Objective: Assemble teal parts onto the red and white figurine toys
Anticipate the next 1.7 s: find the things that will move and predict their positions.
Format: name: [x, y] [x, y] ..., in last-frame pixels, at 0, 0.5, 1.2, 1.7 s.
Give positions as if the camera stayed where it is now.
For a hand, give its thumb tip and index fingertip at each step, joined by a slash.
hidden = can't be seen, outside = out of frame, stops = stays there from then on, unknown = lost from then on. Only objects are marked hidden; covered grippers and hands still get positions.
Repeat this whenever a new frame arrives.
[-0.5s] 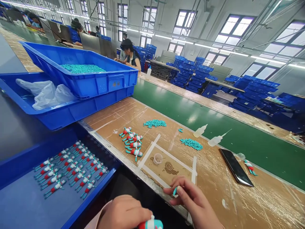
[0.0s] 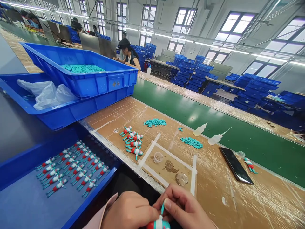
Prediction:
red and white figurine toy: [158, 225] [161, 226] [145, 217] [135, 211]
small teal arm part: [163, 209] [163, 218] [157, 210] [137, 195]
left hand: outside/[155, 227] outside/[160, 215] unknown
right hand: [164, 200]/[161, 207] [163, 214]/[159, 218] [154, 202]/[155, 209] [148, 186]/[137, 180]

